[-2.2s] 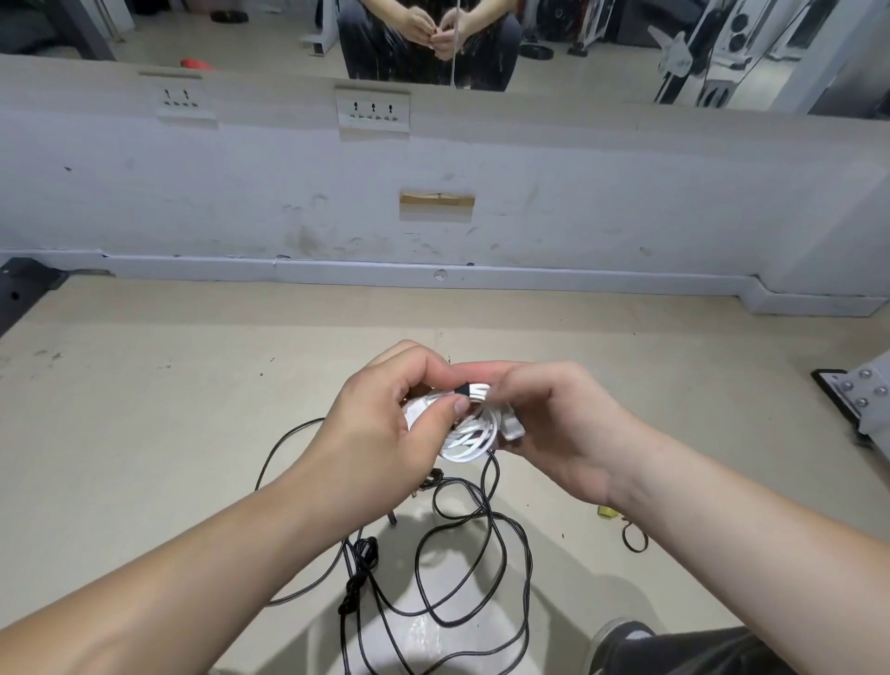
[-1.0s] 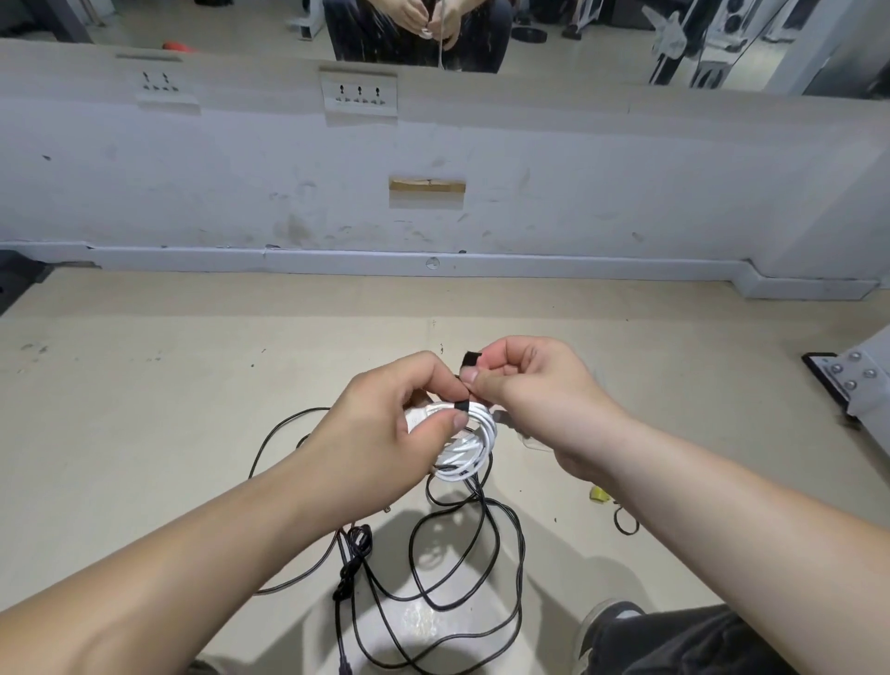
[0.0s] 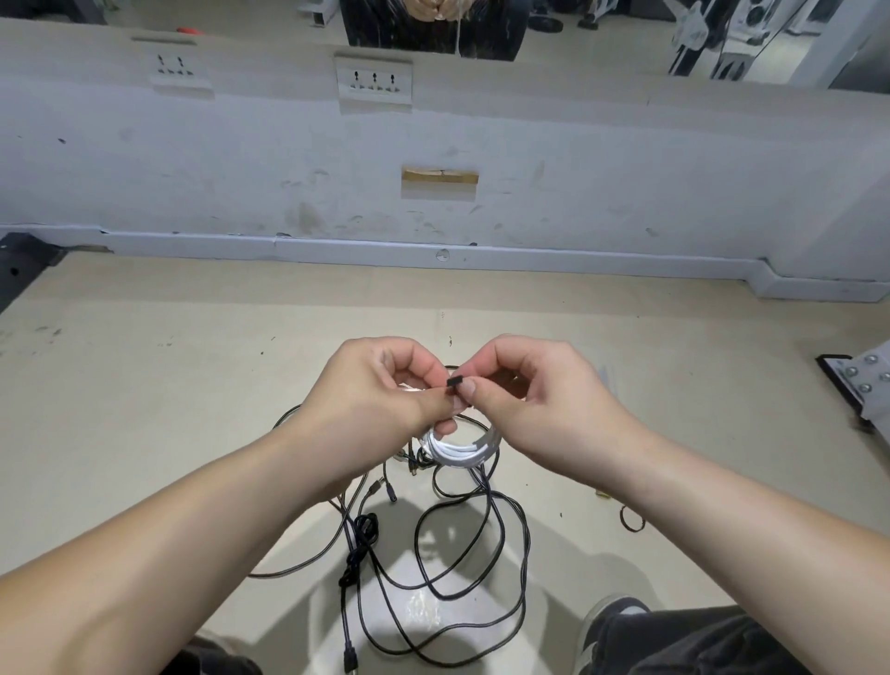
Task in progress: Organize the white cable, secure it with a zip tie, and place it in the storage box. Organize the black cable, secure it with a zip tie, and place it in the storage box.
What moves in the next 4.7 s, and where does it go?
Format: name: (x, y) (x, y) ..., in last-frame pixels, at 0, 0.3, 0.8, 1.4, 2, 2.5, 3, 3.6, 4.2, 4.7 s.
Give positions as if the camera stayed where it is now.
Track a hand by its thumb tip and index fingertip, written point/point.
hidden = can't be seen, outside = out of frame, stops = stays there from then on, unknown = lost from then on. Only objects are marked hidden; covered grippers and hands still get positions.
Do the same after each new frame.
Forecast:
coiled white cable with black tie: (462, 438) (464, 435) (457, 437) (475, 430) (471, 426) (470, 447) (489, 426) (560, 395) (548, 400) (565, 405)
left hand: (466, 397)/(446, 393) (457, 395)/(455, 395) (452, 395)/(458, 391) (463, 388)/(474, 378) (460, 393)/(465, 382) (458, 400)/(459, 392) (476, 407)/(493, 397) (528, 408)/(521, 386) (512, 411)/(510, 400) (483, 420)/(481, 409)
right hand: (465, 383)/(460, 394) (464, 383)/(469, 393) (469, 416)/(466, 378) (468, 411)/(464, 369) (479, 394)/(456, 393) (466, 417)/(476, 406) (503, 414)/(515, 400) (574, 389)/(579, 383) (562, 398)/(561, 390) (521, 382)/(518, 376)

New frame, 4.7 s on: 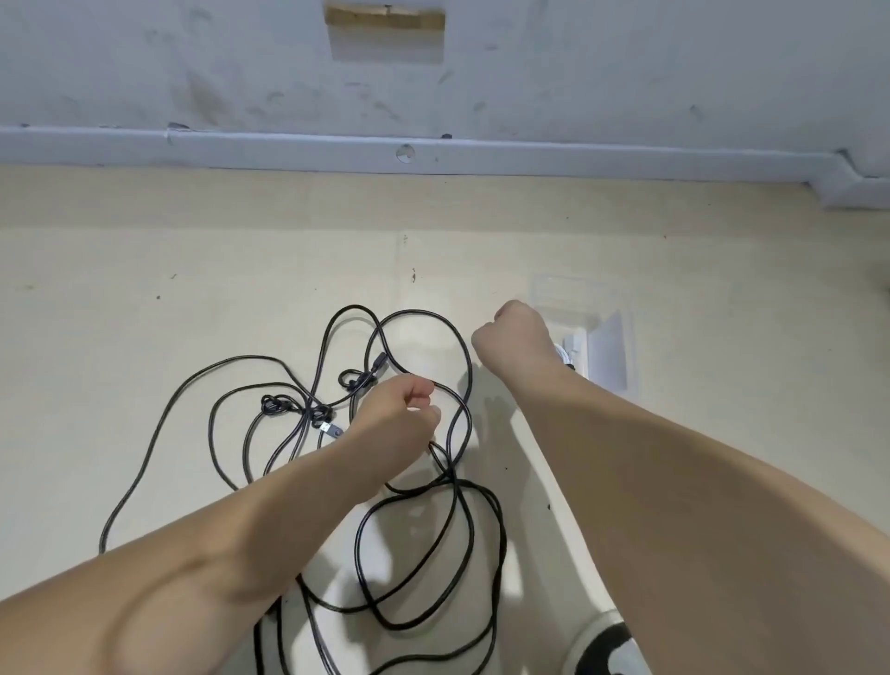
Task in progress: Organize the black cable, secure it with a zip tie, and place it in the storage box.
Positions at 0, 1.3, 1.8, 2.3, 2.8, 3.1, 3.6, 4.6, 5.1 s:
black USB cable: (445, 466) (396, 423) (361, 380) (312, 357) (33, 493) (61, 552) (188, 519) (275, 443) (163, 540)
left hand: (435, 404)/(435, 386) (275, 478)/(290, 469) (300, 402)/(286, 346) (206, 359)/(194, 363) unknown
right hand: (497, 342)/(494, 333) (355, 392)/(356, 412) (344, 366)/(344, 386) (310, 332)/(274, 364) unknown

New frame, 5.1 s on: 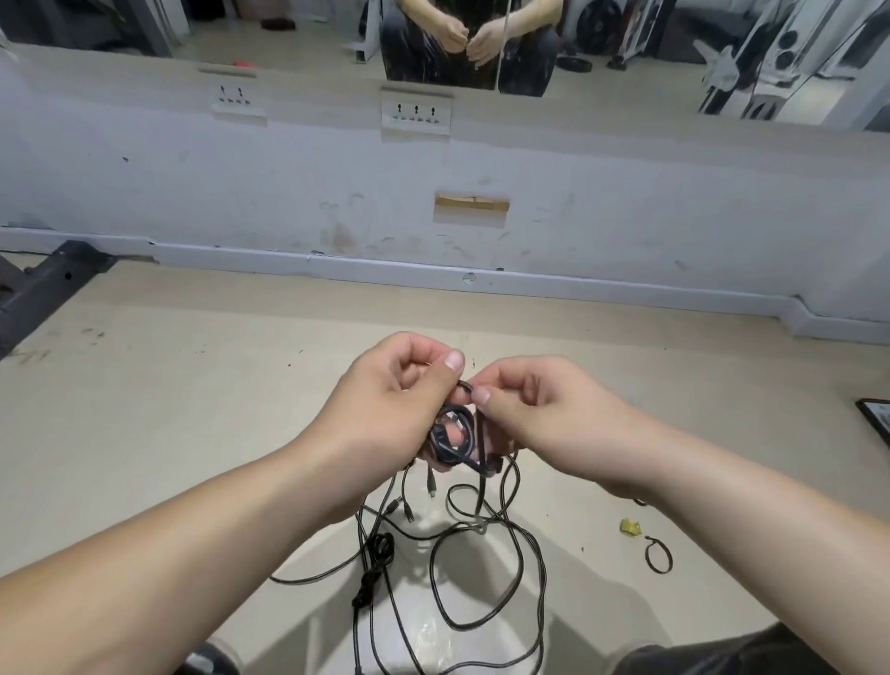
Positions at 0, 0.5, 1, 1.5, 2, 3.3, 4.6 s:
black USB cable: (456, 431) (465, 351) (480, 360) (474, 378) (490, 367) (487, 403) (470, 406)
left hand: (460, 356)/(455, 366) (456, 352)/(467, 374) (447, 372)/(443, 364) (450, 371)/(438, 370) (435, 370)/(433, 366) (459, 384)/(462, 354) (491, 383)/(488, 372)
right hand: (474, 394)/(465, 406) (534, 349)/(518, 355) (496, 365)/(493, 347) (477, 386)/(469, 358) (483, 366)/(490, 354) (490, 384)/(464, 375) (482, 376)/(462, 376)

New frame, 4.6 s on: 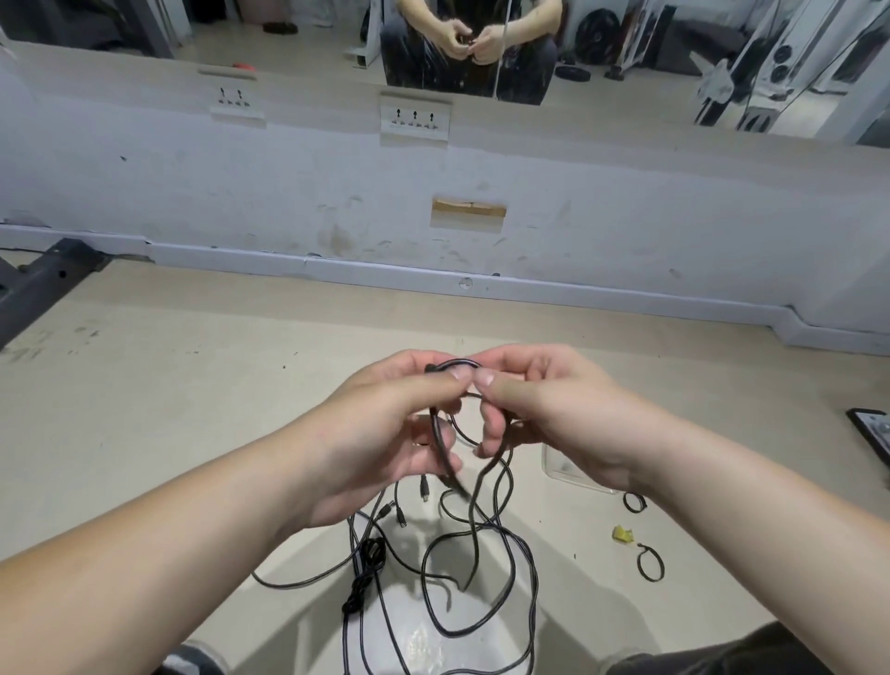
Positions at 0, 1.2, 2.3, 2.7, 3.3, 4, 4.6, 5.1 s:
black USB cable: (462, 411) (487, 408) (472, 437) (406, 400) (450, 387) (434, 412) (451, 349) (433, 338)
left hand: (482, 388)/(480, 376) (459, 392)/(474, 404) (461, 395)/(462, 388) (365, 332)/(369, 340) (443, 398)/(449, 360) (413, 343)/(440, 380) (427, 320)/(449, 370) (375, 297)/(396, 343)
right hand: (474, 381)/(454, 380) (458, 390)/(464, 390) (463, 380)/(484, 398) (517, 383)/(514, 414) (472, 377)/(472, 400) (428, 461)/(456, 478) (471, 376)/(462, 414) (469, 385)/(483, 413)

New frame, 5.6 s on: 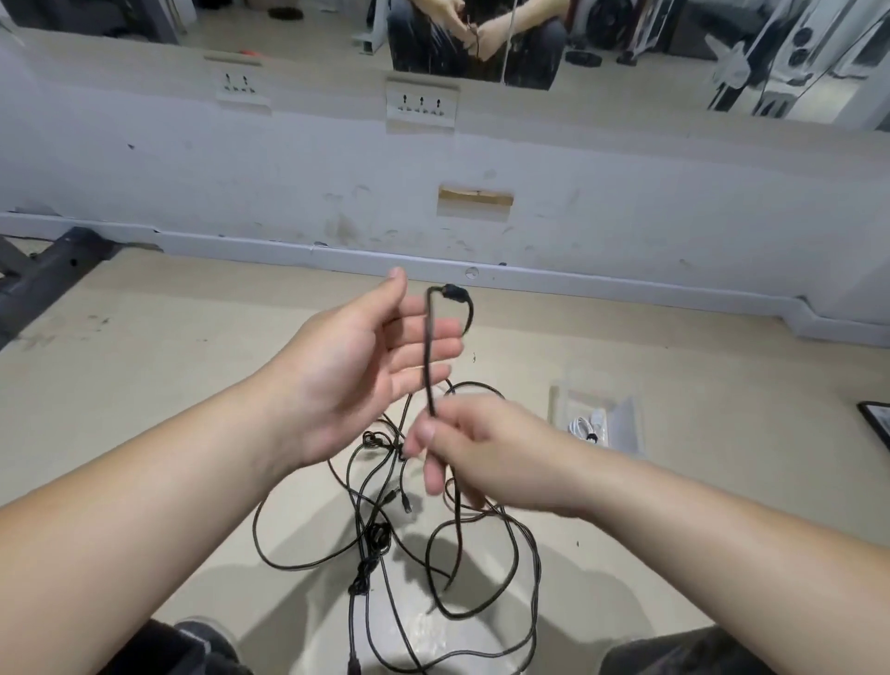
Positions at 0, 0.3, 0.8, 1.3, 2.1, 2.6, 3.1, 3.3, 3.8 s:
black USB cable: (430, 355) (479, 413) (463, 354) (472, 367) (477, 421) (453, 378) (469, 375) (463, 375) (511, 404)
left hand: (410, 289)/(439, 315) (451, 535)/(488, 512) (411, 300)/(433, 295) (413, 428)/(408, 447) (442, 513)/(442, 512) (422, 299)/(441, 310) (451, 457)/(456, 464) (446, 334)/(462, 349) (470, 406)/(453, 345)
right hand: (422, 423)/(415, 454) (494, 296)/(460, 313) (454, 457)/(442, 463) (501, 279)/(471, 296) (486, 303)/(475, 321) (435, 482)/(419, 482) (511, 272)/(480, 283) (469, 425)/(452, 386) (484, 358)/(463, 364)

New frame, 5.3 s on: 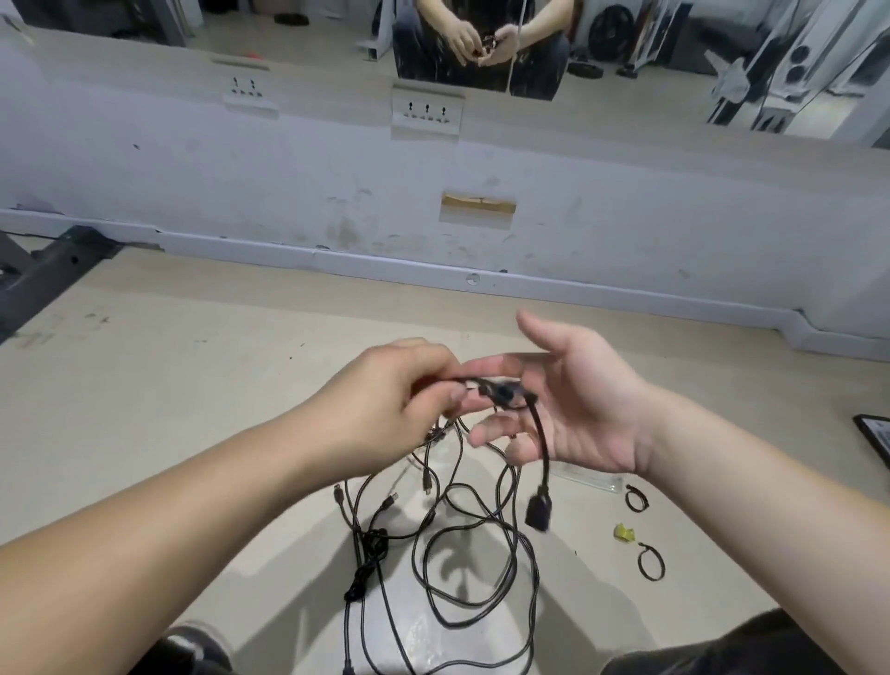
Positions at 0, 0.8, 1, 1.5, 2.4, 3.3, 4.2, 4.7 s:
black USB cable: (506, 397) (475, 358) (476, 371) (452, 366) (444, 373) (453, 362) stops
left hand: (458, 385)/(454, 401) (476, 375)/(485, 357) (448, 346)/(477, 366) (417, 346)/(431, 351) (447, 339)/(427, 382) (451, 386)/(468, 397) (461, 375)/(462, 340) (451, 369)/(484, 339)
right hand: (507, 320)/(456, 382) (495, 369)/(472, 361) (485, 363)/(497, 356) (459, 342)/(488, 352) (446, 414)/(448, 401) (468, 339)/(456, 386) (478, 337)/(480, 348) (483, 349)/(458, 347)

